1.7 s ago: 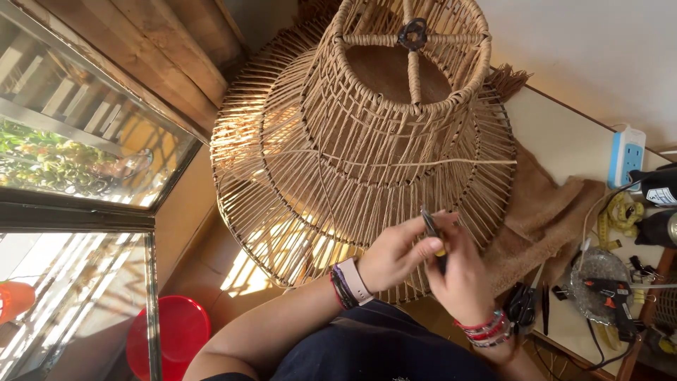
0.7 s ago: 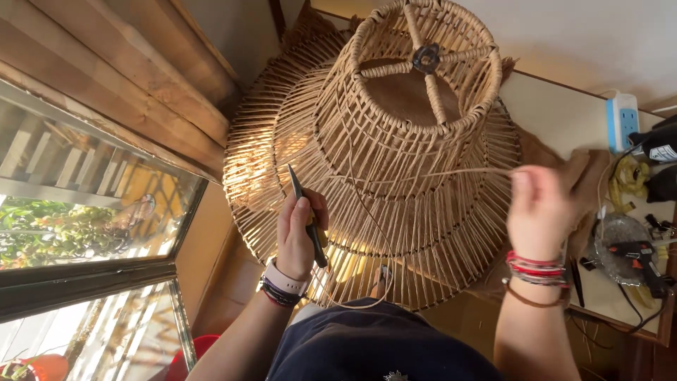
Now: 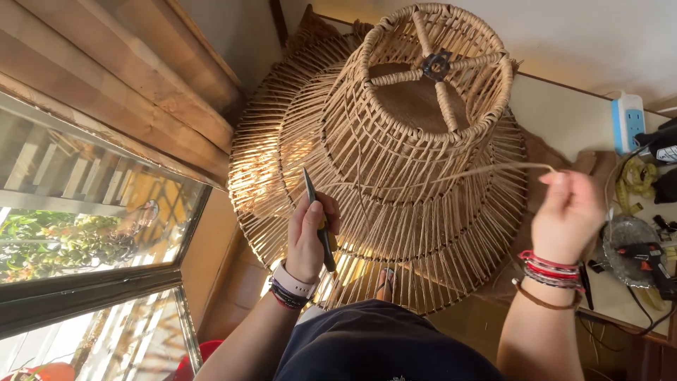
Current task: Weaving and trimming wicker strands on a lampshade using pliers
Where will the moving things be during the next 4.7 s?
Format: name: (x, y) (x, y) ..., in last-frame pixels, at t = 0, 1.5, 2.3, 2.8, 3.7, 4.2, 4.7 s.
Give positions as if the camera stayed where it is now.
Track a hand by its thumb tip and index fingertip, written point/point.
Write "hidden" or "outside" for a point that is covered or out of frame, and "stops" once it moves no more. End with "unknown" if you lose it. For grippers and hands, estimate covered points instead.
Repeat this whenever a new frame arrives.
woven wicker lampshade: (389, 161) (389, 161) (390, 158) (389, 154) (383, 147) (384, 150) (377, 149)
yellow and black needle-nose pliers: (319, 222) (316, 220) (340, 166) (342, 155) (351, 167) (328, 184) (347, 203)
long thin wicker strand: (508, 166) (487, 172) (432, 182) (433, 184) (437, 184) (421, 184) (438, 182)
left hand: (317, 202)/(331, 213) (313, 201)/(327, 213) (359, 165)/(366, 157) (355, 156)/(356, 160) (375, 165)/(369, 174) (339, 188)/(350, 159) (350, 188)/(360, 151)
right hand: (563, 172)/(546, 176) (540, 181)/(524, 187) (443, 181)/(450, 179) (455, 186)/(446, 196) (454, 178)/(446, 197) (432, 193)/(438, 187) (443, 183)/(456, 202)

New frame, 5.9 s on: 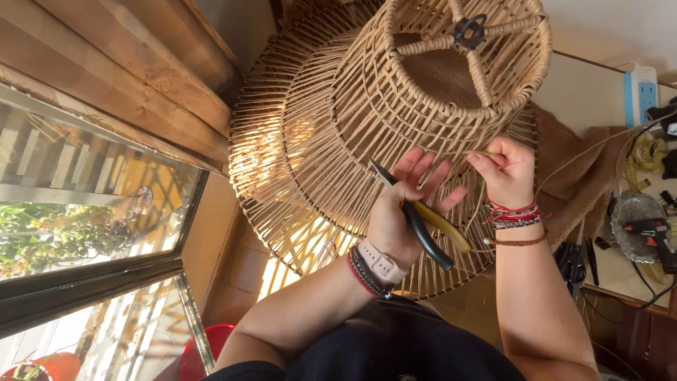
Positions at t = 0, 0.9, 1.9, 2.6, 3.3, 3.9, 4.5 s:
woven wicker lampshade: (402, 135) (411, 141) (396, 137) (386, 138) (399, 136) (400, 127) (381, 134)
yellow and black needle-nose pliers: (413, 208) (415, 201) (364, 172) (350, 160) (377, 201) (376, 176) (326, 112)
long thin wicker strand: (465, 152) (461, 156) (462, 155) (465, 164) (489, 152) stops
left hand: (422, 196)/(420, 152) (408, 188)/(434, 150) (361, 158)/(387, 136) (358, 144)/(376, 126) (379, 192)/(393, 160) (364, 180)/(372, 136) (319, 117)/(346, 78)
right hand: (468, 152)/(496, 171) (463, 155)/(487, 175) (476, 151)/(482, 168) (477, 168)/(482, 181) (523, 134)/(540, 102) (450, 95)/(459, 69) (378, 80)/(394, 75)

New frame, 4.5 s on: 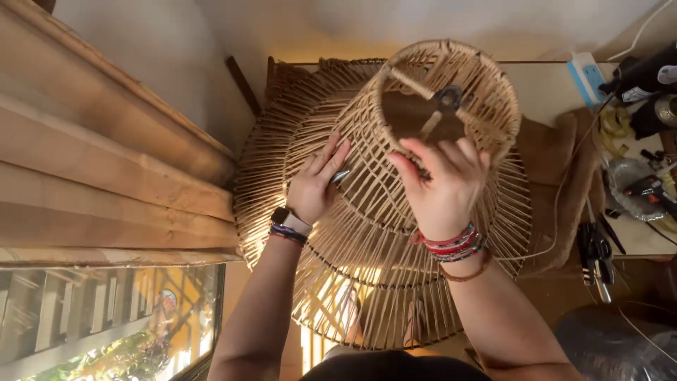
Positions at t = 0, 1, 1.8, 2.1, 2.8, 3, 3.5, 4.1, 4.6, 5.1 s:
yellow and black needle-nose pliers: (337, 178) (415, 287) (359, 300) (399, 301) (338, 269) (355, 273) (328, 277) (408, 269) (392, 253) (451, 273)
long thin wicker strand: (524, 256) (496, 290) (432, 285) (420, 298) (386, 258) (384, 265) (368, 241) (370, 209) (370, 205) (389, 216)
left hand: (330, 182)/(349, 146) (427, 277)/(424, 283) (376, 298)/(370, 285) (395, 301)/(393, 280) (344, 273)/(352, 255) (365, 278)/(367, 266) (357, 251)/(364, 254) (328, 215)/(331, 212) (355, 205)/(353, 205) (359, 205)/(362, 226)
right hand: (392, 151)/(404, 144) (537, 275)/(545, 267) (468, 271)/(464, 264) (424, 281)/(420, 277) (415, 254)/(414, 250) (402, 259)/(401, 255) (406, 271)/(403, 269) (402, 304)/(393, 288) (394, 280)/(377, 268) (460, 285)/(465, 277)

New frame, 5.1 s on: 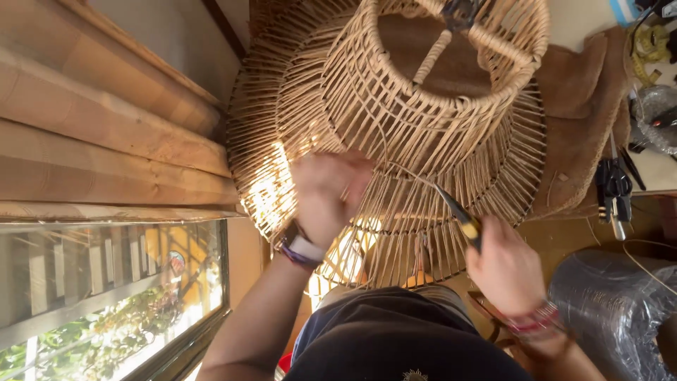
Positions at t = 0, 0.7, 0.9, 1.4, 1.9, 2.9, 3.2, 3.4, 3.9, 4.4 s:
yellow and black needle-nose pliers: (468, 226) (429, 198) (427, 196) (432, 189) (476, 196) (498, 180) (484, 175) (492, 164) (506, 159) (547, 130)
long thin wicker strand: (402, 167) (394, 170) (395, 169) (402, 169) (427, 177) (459, 166) (454, 164) (457, 162) (472, 152) (502, 130)
left hand: (368, 156)/(372, 180) (389, 170)/(388, 171) (389, 167)/(387, 170) (397, 169)/(393, 170) (423, 183)/(424, 181) (452, 173)/(450, 174) (442, 170)/(440, 170) (454, 170)/(448, 170) (463, 161)/(459, 163) (494, 153)/(489, 150)
right hand: (477, 239)/(482, 230) (442, 221)/(418, 214) (441, 219)/(421, 210) (451, 206)/(437, 193) (490, 217)/(471, 213) (521, 197)/(499, 190) (509, 194)/(487, 197) (515, 173)/(496, 165) (533, 172)/(508, 174) (568, 147)/(553, 137)

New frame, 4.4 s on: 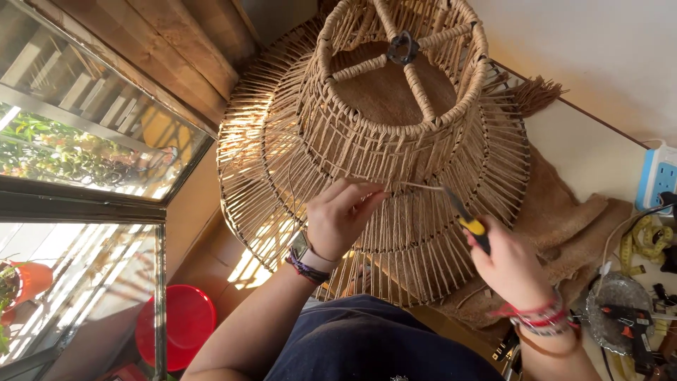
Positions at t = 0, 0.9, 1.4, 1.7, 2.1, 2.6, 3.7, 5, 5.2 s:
yellow and black needle-nose pliers: (473, 226) (501, 196) (446, 241) (362, 222) (311, 223) (307, 216) (281, 206) (254, 202) (253, 199)
long thin wicker strand: (415, 185) (437, 166) (471, 159) (434, 173) (453, 170) (419, 167) (413, 168) (460, 174) (439, 168)
left hand: (387, 193)/(383, 187) (403, 191)/(400, 187) (444, 239)/(448, 235) (349, 206)/(368, 212) (296, 206)/(314, 217) (296, 201)/(309, 211) (299, 195)/(296, 199) (266, 187)/(268, 194) (265, 182)/(270, 184)
right hand: (479, 252)/(474, 235) (500, 214)/(498, 202) (428, 261)/(436, 223) (424, 187)/(440, 173) (482, 171)/(482, 177) (424, 163)/(426, 170) (417, 166)/(426, 165) (490, 170)/(489, 197) (451, 174)/(448, 173)

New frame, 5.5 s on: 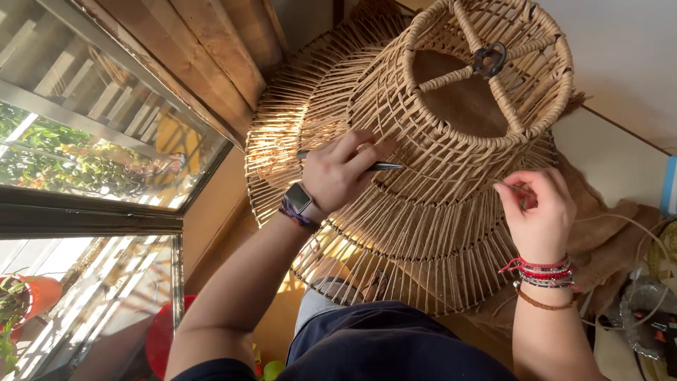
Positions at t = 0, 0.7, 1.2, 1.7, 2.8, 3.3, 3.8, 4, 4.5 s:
yellow and black needle-nose pliers: (358, 163) (361, 135) (372, 171) (380, 156) (367, 182) (359, 189) (387, 201) (390, 203) (435, 235)
long thin wicker strand: (495, 185) (499, 184) (489, 189) (476, 191) (491, 181) (487, 182) (491, 181) (496, 178) (489, 179)
left hand: (383, 156)/(393, 144) (391, 138)/(395, 138) (405, 164)/(418, 167) (410, 164)/(396, 169) (372, 158)/(385, 125) (365, 160)/(375, 131) (391, 174)/(398, 142) (393, 180)/(401, 141) (437, 216)/(440, 175)
right hand: (500, 181)/(510, 186) (511, 179)/(501, 194) (485, 201)/(494, 190) (492, 195)/(493, 201) (497, 180)/(513, 195) (495, 181)/(504, 194) (499, 177)/(515, 193) (503, 176)/(518, 192) (494, 174)/(517, 193)

